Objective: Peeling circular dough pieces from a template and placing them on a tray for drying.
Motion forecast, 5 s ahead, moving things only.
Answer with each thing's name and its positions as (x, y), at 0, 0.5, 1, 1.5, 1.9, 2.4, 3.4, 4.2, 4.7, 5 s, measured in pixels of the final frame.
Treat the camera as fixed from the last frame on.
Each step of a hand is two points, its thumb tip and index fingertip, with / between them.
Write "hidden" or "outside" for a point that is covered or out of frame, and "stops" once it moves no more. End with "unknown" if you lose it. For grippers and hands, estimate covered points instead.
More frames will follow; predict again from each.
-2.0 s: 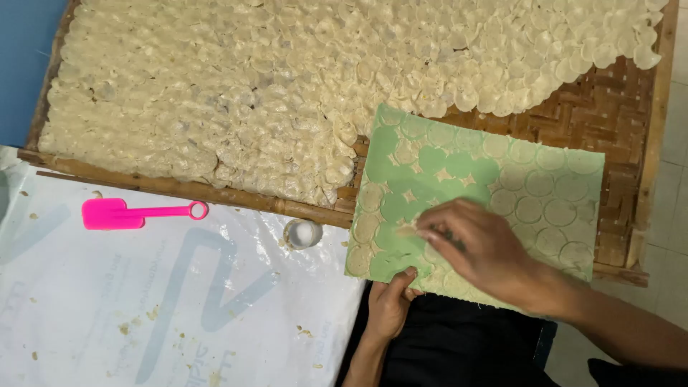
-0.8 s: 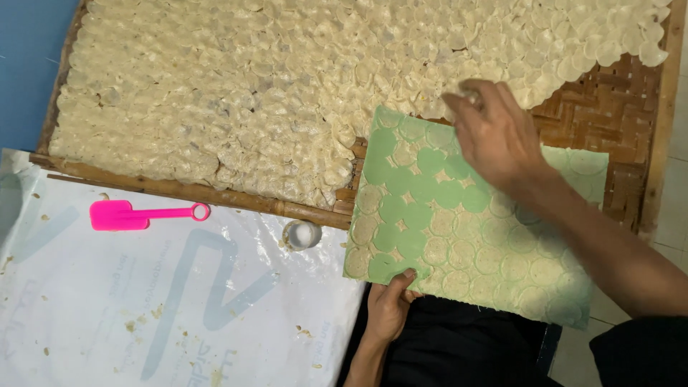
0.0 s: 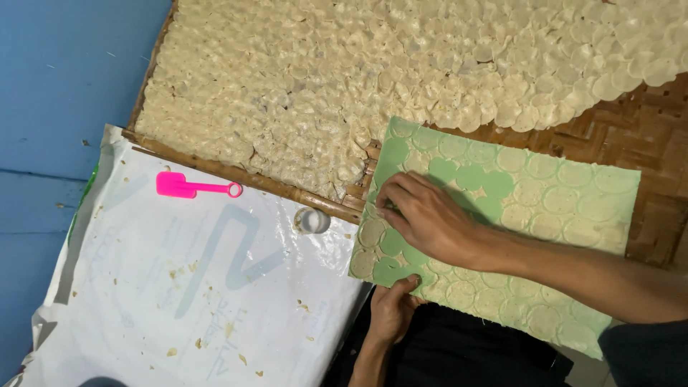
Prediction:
green template sheet: (495, 231) (493, 240) (516, 241) (527, 233) (526, 223) (526, 223) (522, 222) (524, 223) (530, 224) (529, 227)
round dough piece: (377, 204) (452, 190) (570, 123) (589, 111) stops
round dough piece: (474, 233) (474, 233) (474, 233) (474, 233) (474, 233) (496, 227) (562, 177) (617, 96) (597, 102) (597, 102)
left hand: (413, 283)/(418, 263) (407, 285)/(410, 263) (427, 280)/(433, 254) (436, 268)/(442, 242) (439, 260)/(446, 241) (441, 261)/(448, 243) (440, 258)/(445, 239) (442, 260)/(449, 241) (446, 260)/(452, 237) (445, 260)/(451, 235)
right hand: (387, 213)/(384, 208) (468, 196)/(468, 187) (584, 120)/(591, 113) (610, 110)/(606, 94) (608, 122)/(612, 90) (517, 227)/(482, 212) (583, 183)/(574, 170) (613, 96)/(620, 87) (510, 170)/(500, 150) (437, 209)/(430, 185)

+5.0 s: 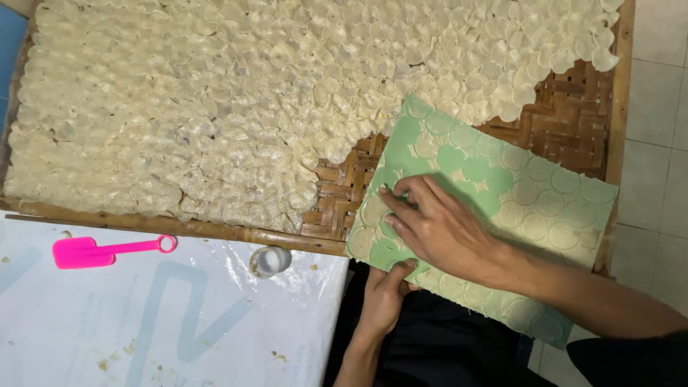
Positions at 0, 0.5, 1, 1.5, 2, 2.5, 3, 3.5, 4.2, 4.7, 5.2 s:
round dough piece: (374, 211) (371, 215) (378, 227) (424, 192) (441, 190) (440, 196) (408, 220) (409, 225) (522, 124) (539, 77) (529, 87)
right hand: (395, 217)/(384, 193) (386, 220)/(386, 212) (400, 232)/(389, 225) (436, 196)/(433, 186) (450, 197)/(447, 186) (451, 202)/(448, 197) (420, 222)/(417, 214) (422, 228)/(419, 220) (533, 124)/(534, 119) (542, 81)/(543, 67) (462, 163)/(456, 135)

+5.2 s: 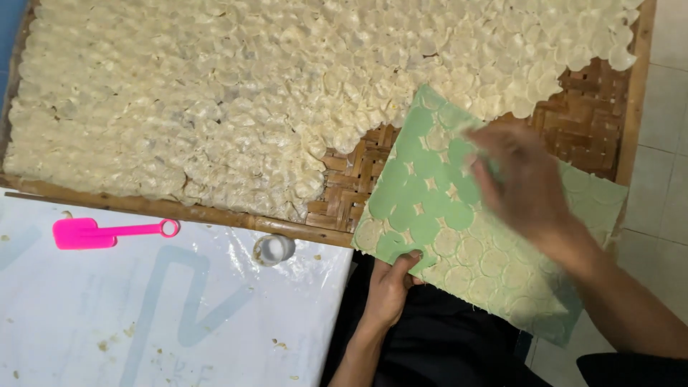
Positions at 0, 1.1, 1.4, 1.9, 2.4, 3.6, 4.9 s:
round dough piece: (369, 234) (366, 236) (369, 239) (483, 154) (560, 76) (560, 76) hidden
round dough piece: (446, 243) (446, 243) (446, 243) (446, 243) (446, 243) (448, 234) (573, 77)
left hand: (414, 259)/(418, 241) (397, 253)/(398, 229) (397, 254)/(398, 229) (406, 254)/(409, 233) (409, 255)/(414, 238) stops
right hand: (473, 161)/(468, 132) (377, 240)/(376, 226) (383, 251)/(370, 242) (494, 159)/(490, 147) (571, 75)/(572, 64) (459, 241)/(454, 229) (581, 70)/(587, 65)

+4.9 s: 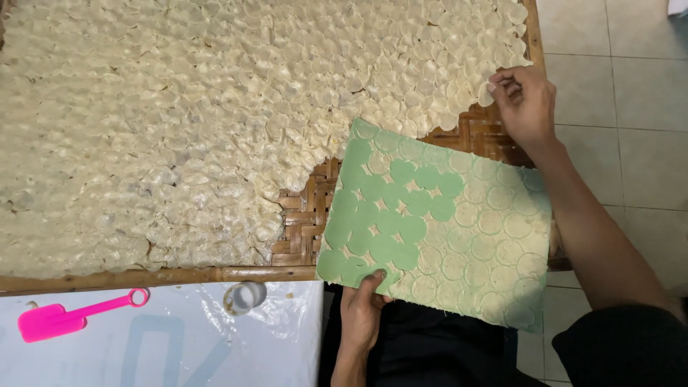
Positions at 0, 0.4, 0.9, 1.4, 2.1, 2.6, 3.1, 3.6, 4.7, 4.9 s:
green template sheet: (435, 224) (435, 222) (434, 220) (437, 218) (439, 218) (439, 220) (448, 209) stops
round dough piece: (436, 234) (436, 234) (436, 234) (436, 234) (439, 230) (443, 234) (483, 162) (499, 76) (506, 75) (506, 75)
round dough piece: (460, 162) (460, 162) (460, 162) (460, 162) (460, 162) (460, 162) (460, 162) (460, 162) (468, 145) (474, 144)
right hand: (492, 87)/(496, 82) (493, 89)/(492, 75) (475, 127)/(475, 106) (442, 230)/(426, 211) (444, 239)/(449, 230) (447, 244)/(444, 232) (491, 168)/(490, 157) (502, 78)/(505, 70) (468, 156)/(467, 142) (472, 149)/(473, 135)

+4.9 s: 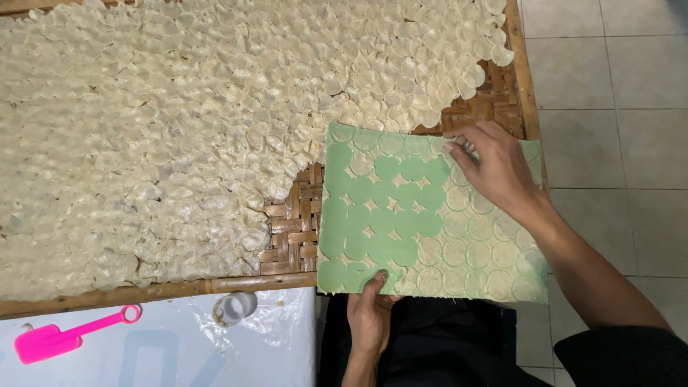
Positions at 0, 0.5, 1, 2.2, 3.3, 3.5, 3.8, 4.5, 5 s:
round dough piece: (449, 145) (449, 144) (467, 107) (491, 62) (491, 62) (491, 62) hidden hidden hidden
round dough piece: (457, 199) (457, 199) (457, 199) (457, 199) (473, 198) (475, 200) (478, 199) (513, 171) (517, 136)
left hand: (379, 279)/(379, 258) (380, 279)/(379, 258) (379, 279)/(378, 258) (378, 276)/(377, 256) (378, 273)/(374, 253) (378, 274)/(375, 256) (376, 272)/(373, 258) (374, 268)/(368, 248) (379, 269)/(366, 245)
right hand: (451, 150)/(450, 136) (455, 148)/(453, 145) (473, 103)/(477, 97) (468, 156)/(451, 145) (474, 197)/(472, 191) (478, 199)/(479, 195) (479, 201)/(479, 182) (517, 181)/(511, 170) (520, 144)/(516, 134)

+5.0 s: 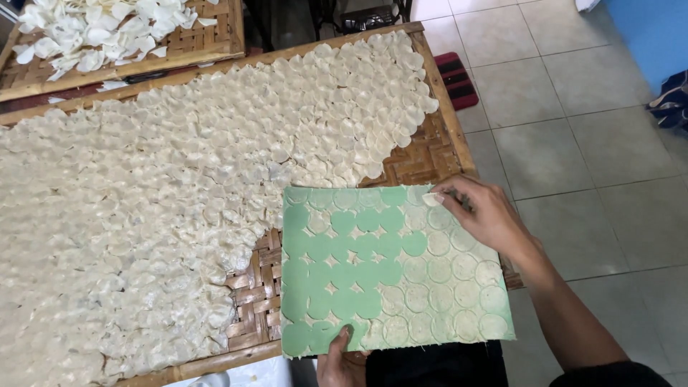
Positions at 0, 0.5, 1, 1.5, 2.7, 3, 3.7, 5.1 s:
round dough piece: (433, 199) (428, 125) (423, 117) (421, 120) (421, 120) (421, 120) (421, 120) hidden
round dough piece: (416, 218) (416, 218) (416, 218) (416, 218) (421, 214) (421, 217) (430, 197) (426, 129)
left hand: (345, 337)/(332, 312) (343, 340)/(334, 315) (343, 338)/(339, 317) (345, 337)/(340, 314) (350, 335)/(343, 311) stops
right hand: (443, 201)/(438, 192) (438, 122)/(437, 117) (441, 124)/(433, 97) (421, 219)/(415, 207) (419, 225)/(416, 211) (414, 226)/(415, 216) (428, 187)/(426, 182) (426, 126)/(423, 121)

